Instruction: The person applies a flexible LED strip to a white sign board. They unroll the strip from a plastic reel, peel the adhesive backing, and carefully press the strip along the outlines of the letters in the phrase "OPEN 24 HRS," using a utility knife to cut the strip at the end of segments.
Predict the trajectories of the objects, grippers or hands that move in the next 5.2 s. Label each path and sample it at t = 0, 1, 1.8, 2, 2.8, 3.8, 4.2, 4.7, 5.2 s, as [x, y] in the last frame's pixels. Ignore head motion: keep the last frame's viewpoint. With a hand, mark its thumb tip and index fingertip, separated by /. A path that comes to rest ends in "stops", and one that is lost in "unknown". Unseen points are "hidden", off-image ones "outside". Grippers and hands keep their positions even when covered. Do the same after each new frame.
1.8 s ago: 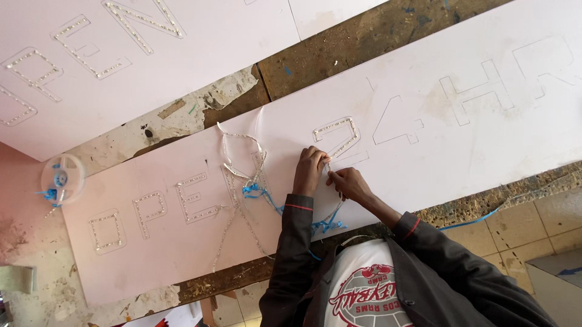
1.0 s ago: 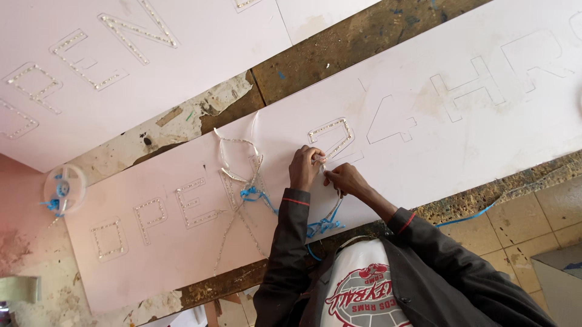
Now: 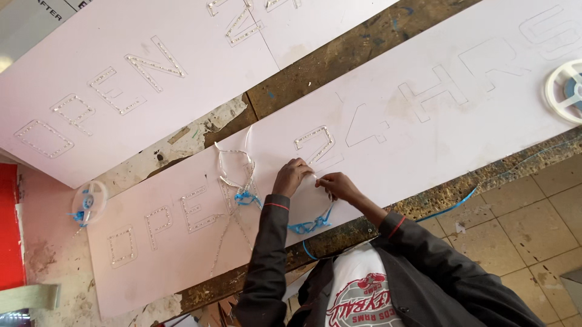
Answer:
white flexible LED strip: [316, 179] [318, 168] [325, 166] [328, 165] [317, 169] [325, 166] [327, 163] [328, 163] [351, 153]
blue adhesive backing ribbon: [314, 224] [333, 186] [348, 171] [360, 163] [350, 192] [347, 181] [356, 171] [358, 169] [361, 165]
left hand: [311, 173]/[313, 173] [310, 174]/[310, 173] [310, 175]/[309, 175] [310, 176]/[310, 174] [310, 172]/[308, 173] [313, 171]/[310, 172] [312, 172]/[310, 173] [312, 173]/[309, 172] [345, 167]/[336, 157]
right hand: [319, 182]/[317, 186] [326, 161]/[335, 161] [343, 155]/[347, 155] [369, 142]/[374, 142] [320, 161]/[331, 167] [331, 161]/[338, 163] [340, 156]/[344, 155] [341, 154]/[352, 154] [360, 141]/[369, 148]

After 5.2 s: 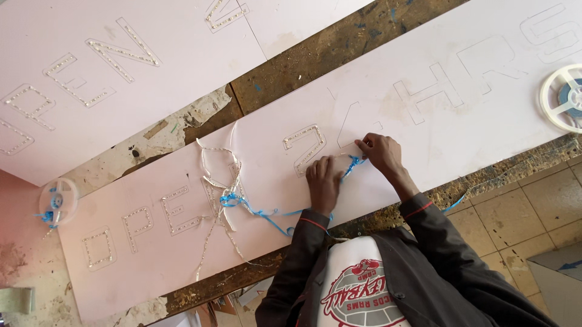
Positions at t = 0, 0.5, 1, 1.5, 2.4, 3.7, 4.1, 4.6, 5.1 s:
orange utility knife: hidden hidden outside outside [410, 127] [341, 168] [340, 167] [340, 169] [343, 172]
white flexible LED strip: [344, 154] [341, 173] [366, 150] [342, 158] [343, 154] [333, 155] stops
blue adhesive backing ribbon: [353, 163] [346, 181] [370, 158] [346, 165] [351, 163] stops
left hand: [338, 170]/[329, 158] [351, 182]/[336, 162] [381, 174]/[355, 153] [375, 170]/[355, 160] [334, 153]/[331, 151] [324, 156]/[327, 154] stops
right hand: [354, 141]/[362, 149] [343, 167]/[347, 146] [374, 156]/[375, 139] outside [434, 121]/[432, 123] [344, 179]/[350, 180] stops

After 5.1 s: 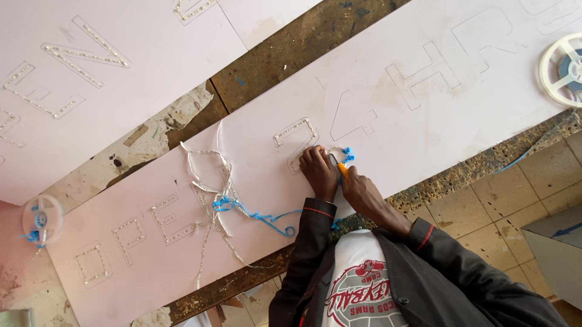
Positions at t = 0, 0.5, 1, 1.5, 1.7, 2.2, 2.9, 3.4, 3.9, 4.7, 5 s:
orange utility knife: [342, 169] [340, 166] [338, 166] [342, 173] [361, 155] [344, 112] [294, 121] stops
white flexible LED strip: [333, 150] [333, 149] [332, 149] [333, 150] [337, 149] [375, 167] [370, 171] [453, 107] [394, 140] [370, 152] [349, 173]
blue adhesive backing ribbon: [348, 155] [348, 155] [348, 155] [348, 155] [347, 154] [373, 162] [362, 170] [426, 142] [450, 174] [378, 171] [353, 170]
left hand: [324, 152]/[323, 150] [324, 151]/[323, 149] [326, 151]/[322, 150] [324, 151]/[323, 151] [334, 154]/[325, 153] [372, 175]/[371, 173] [365, 183]/[364, 188] [424, 210]/[416, 206] [390, 148]/[379, 139] [376, 151]/[382, 154] [273, 165]/[269, 162]
right hand: [345, 179]/[348, 178] [343, 176]/[348, 177] [340, 179]/[343, 176] [346, 181]/[350, 176] [358, 166]/[363, 165] [341, 125]/[346, 114] [370, 153]/[360, 165] [490, 26]/[464, 29] [399, 143]/[417, 154] [377, 161]/[367, 165] [393, 176]/[382, 175]

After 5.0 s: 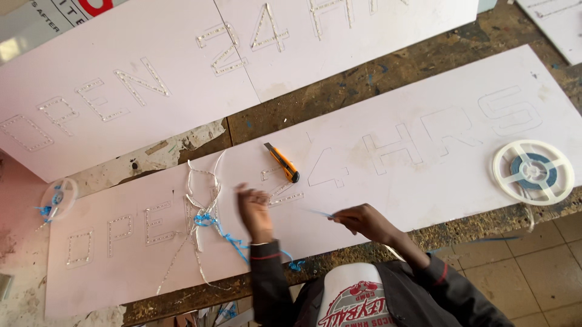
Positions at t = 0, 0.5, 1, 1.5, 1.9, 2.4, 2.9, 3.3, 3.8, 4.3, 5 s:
white flexible LED strip: [305, 210] [219, 233] [325, 177] [337, 187] [337, 180] [328, 182] [326, 179] [326, 181] [327, 181] [323, 183] [310, 186]
blue adhesive backing ribbon: [320, 214] [265, 228] [357, 207] stops
left hand: [246, 189]/[244, 186] [25, 256]/[21, 244] [322, 181]/[330, 172] [329, 190]/[326, 192] [321, 179]/[320, 181] [312, 183]/[311, 184] [310, 185]/[308, 185] [309, 184]/[307, 185] [309, 184]/[306, 185] [311, 183]/[306, 184] [303, 183]/[304, 182]
right hand: [337, 219]/[332, 218] [387, 220]/[378, 214] [328, 173]/[324, 175] [345, 185]/[343, 179] [348, 179]/[348, 178] [343, 176]/[345, 177] [342, 173]/[345, 175] [341, 172]/[345, 174] [343, 171]/[350, 167] [331, 187]/[339, 171] [316, 184]/[314, 189]

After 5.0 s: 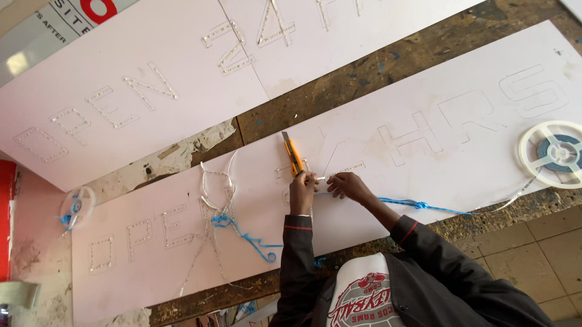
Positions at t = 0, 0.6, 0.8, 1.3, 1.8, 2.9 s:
white flexible LED strip: [323, 180] [331, 187] [336, 188] [353, 182] [339, 165] [329, 171]
blue adhesive backing ribbon: [414, 204] [414, 204] [414, 204] [381, 197] [408, 154] [391, 150]
left hand: [316, 178]/[317, 176] [310, 196]/[310, 195] [330, 187]/[323, 181] [328, 178]/[328, 178] [330, 177]/[329, 178] [332, 194]/[326, 183]
right hand: [329, 178]/[327, 183] [333, 182]/[328, 187] [338, 186]/[332, 188] [377, 205]/[374, 192] [345, 173]/[338, 155] [330, 169]/[331, 167]

